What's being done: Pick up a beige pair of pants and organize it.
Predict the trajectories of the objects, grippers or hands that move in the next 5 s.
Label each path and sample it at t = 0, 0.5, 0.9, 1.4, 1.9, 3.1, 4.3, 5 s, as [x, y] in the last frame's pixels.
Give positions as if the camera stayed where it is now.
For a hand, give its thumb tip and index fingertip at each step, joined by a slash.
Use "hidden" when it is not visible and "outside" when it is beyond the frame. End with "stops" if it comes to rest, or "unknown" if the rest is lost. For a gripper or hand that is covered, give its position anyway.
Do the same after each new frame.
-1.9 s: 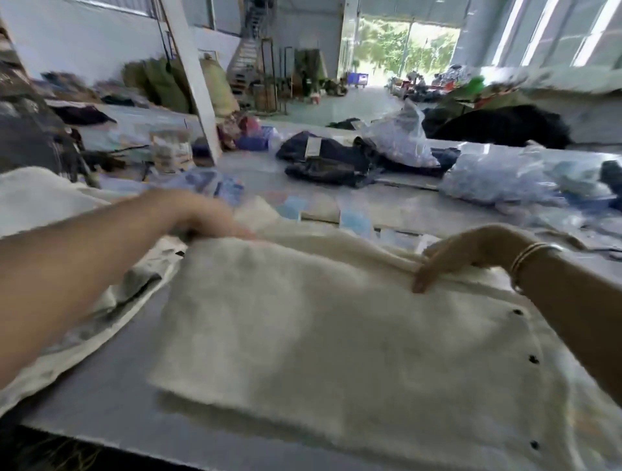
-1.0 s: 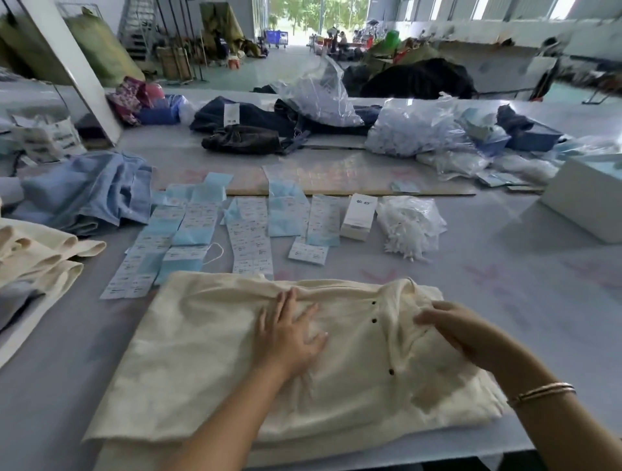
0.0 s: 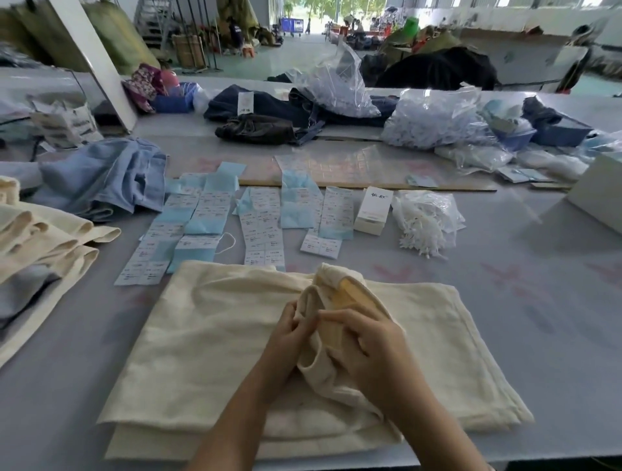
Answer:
beige pants: [292, 364] [291, 365] [297, 364] [296, 362] [281, 360] [278, 360] [293, 340] [293, 340]
left hand: [321, 312]/[318, 309] [335, 297]/[338, 298] [271, 276]/[281, 280] [325, 326]/[324, 305] [341, 310]/[345, 302] [328, 311]/[329, 306] [427, 336]/[434, 325] [350, 303]/[345, 289]
right hand: [336, 324]/[316, 313] [364, 292]/[344, 278] [354, 290]/[346, 279] [380, 302]/[373, 290] [332, 339]/[355, 343] [399, 342]/[384, 352] [534, 342]/[519, 333] [374, 212]/[373, 211]

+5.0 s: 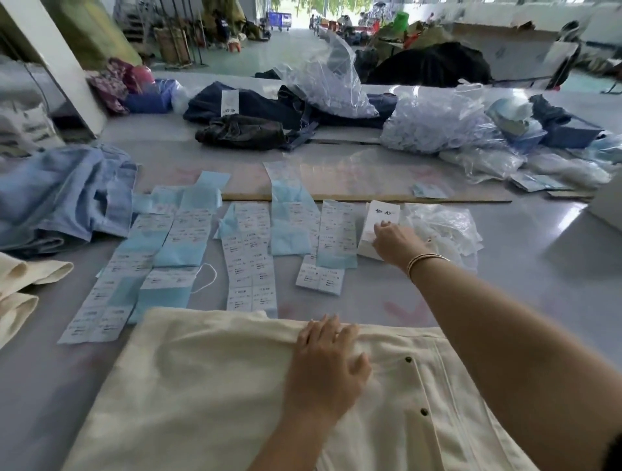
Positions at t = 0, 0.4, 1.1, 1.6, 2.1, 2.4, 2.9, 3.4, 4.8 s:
white hang tag: [381, 219] [382, 222] [307, 289] [333, 305] [334, 304] [336, 306] [305, 280] [323, 343] [349, 339]
small printed sticker: hidden hidden hidden hidden hidden [324, 276] [384, 230] [330, 334] hidden
left hand: [361, 361]/[353, 338] [363, 361]/[355, 337] [306, 278]/[311, 271] [322, 295]/[325, 277] [321, 302]/[318, 300] [322, 297]/[321, 290] [298, 264]/[306, 268] [307, 318]/[319, 312] [359, 314]/[331, 284]
right hand: [381, 235]/[380, 232] [385, 233]/[387, 239] [324, 310]/[325, 309] [349, 283]/[335, 283] [322, 279]/[318, 271] [321, 273]/[321, 275] [398, 233]/[390, 233] [344, 349]/[335, 338] [441, 258]/[436, 251]

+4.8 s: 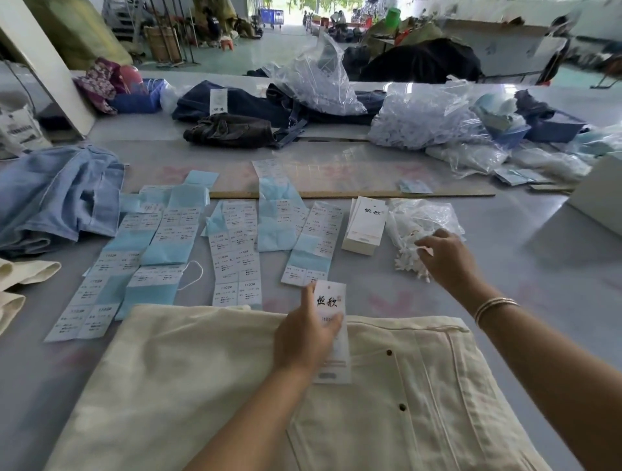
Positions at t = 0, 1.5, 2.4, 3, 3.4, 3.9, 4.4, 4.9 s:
white hang tag: [331, 330] hidden [335, 296] [304, 372] [303, 384] [304, 394] [311, 403] [316, 408]
small printed sticker: hidden hidden [340, 296] [308, 372] [303, 387] [301, 394] [310, 403] [315, 404]
white tag string: hidden [416, 240] [361, 269] [358, 326] [343, 319] [345, 341] [339, 339] [353, 334]
left hand: [340, 306]/[313, 278] [414, 230]/[405, 231] [344, 253]/[350, 267] [323, 321]/[327, 340] [323, 347]/[319, 326] [318, 344]/[329, 330] [324, 341]/[324, 337] [348, 329]/[346, 335]
right hand: [421, 251]/[417, 245] [422, 239]/[410, 239] [380, 274]/[369, 284] [358, 296]/[349, 296] [342, 319]/[330, 332] [328, 347]/[314, 354] [334, 348]/[329, 363] [352, 339]/[348, 333]

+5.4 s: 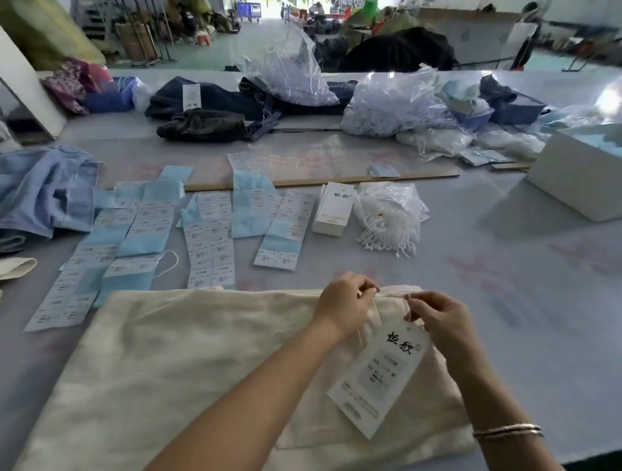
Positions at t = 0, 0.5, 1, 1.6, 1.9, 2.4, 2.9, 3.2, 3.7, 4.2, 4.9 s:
white hang tag: [380, 374] [381, 364] [371, 341] [378, 341] [404, 347] [414, 346] [363, 326] [362, 334] [364, 335] stops
small printed sticker: [382, 370] [385, 362] [371, 339] [380, 341] [407, 343] [415, 344] hidden hidden hidden hidden hidden
white tag string: [391, 303] [404, 287] [402, 285] [396, 284] [397, 288] [419, 290] [384, 292] [379, 290] [400, 304] [407, 289] [402, 288]
left hand: [373, 285]/[375, 287] [398, 279]/[394, 284] [396, 285]/[402, 283] [382, 272]/[385, 278] [376, 265]/[383, 267] [413, 277]/[422, 273] [357, 276]/[371, 277] [349, 268]/[360, 266] [382, 278]/[390, 274] [399, 291]/[402, 284] [399, 287]/[391, 279]
right hand: [407, 300]/[402, 302] [404, 295]/[401, 299] [400, 287]/[393, 288] [409, 290]/[399, 288] [438, 310]/[431, 299] [463, 308]/[447, 295] [407, 318]/[393, 304] [397, 301]/[394, 287] [411, 320]/[411, 312] [411, 296]/[410, 297] [406, 294]/[403, 290]

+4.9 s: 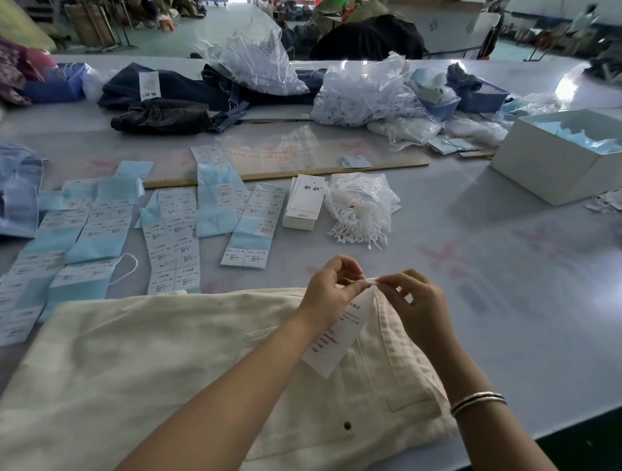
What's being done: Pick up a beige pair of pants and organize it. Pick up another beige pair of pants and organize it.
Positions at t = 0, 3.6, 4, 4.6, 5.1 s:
beige pants: hidden outside [222, 375] [230, 398] [200, 399]
right hand: [377, 287]/[374, 284] [203, 365]/[184, 289] [275, 293]/[276, 279] [414, 316]/[437, 320] [220, 349]/[204, 299]

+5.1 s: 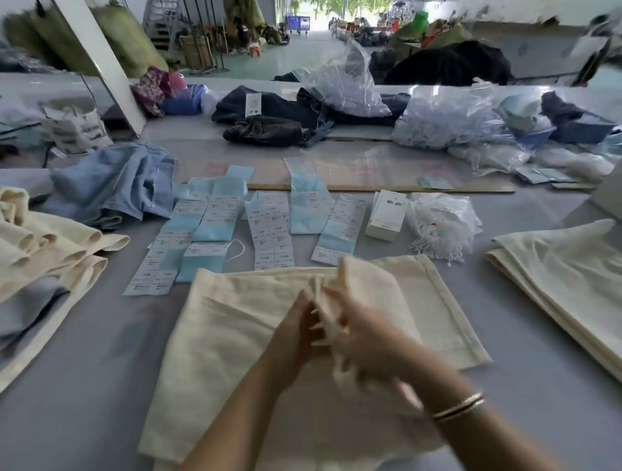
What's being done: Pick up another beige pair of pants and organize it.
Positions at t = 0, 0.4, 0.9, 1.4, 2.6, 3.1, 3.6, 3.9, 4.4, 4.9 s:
beige pants: [311, 359] [306, 361] [302, 363] [303, 363] [300, 358] [314, 337] [332, 309] stops
white hang tag: [389, 211] [389, 211] [389, 211] [389, 211] [389, 211] [389, 211] [389, 211] [389, 211] [387, 206] [381, 195]
left hand: [314, 293]/[338, 301] [311, 310]/[336, 317] [315, 320]/[328, 319] [318, 341]/[320, 341] [303, 333]/[316, 325] [348, 315]/[365, 304] [362, 320]/[367, 294] [359, 327]/[367, 306] [357, 322]/[364, 306] [329, 262]/[344, 265]
right hand: [327, 324]/[315, 281] [354, 319]/[354, 305] [329, 334]/[334, 309] [328, 328]/[334, 310] [357, 317]/[357, 307] unknown

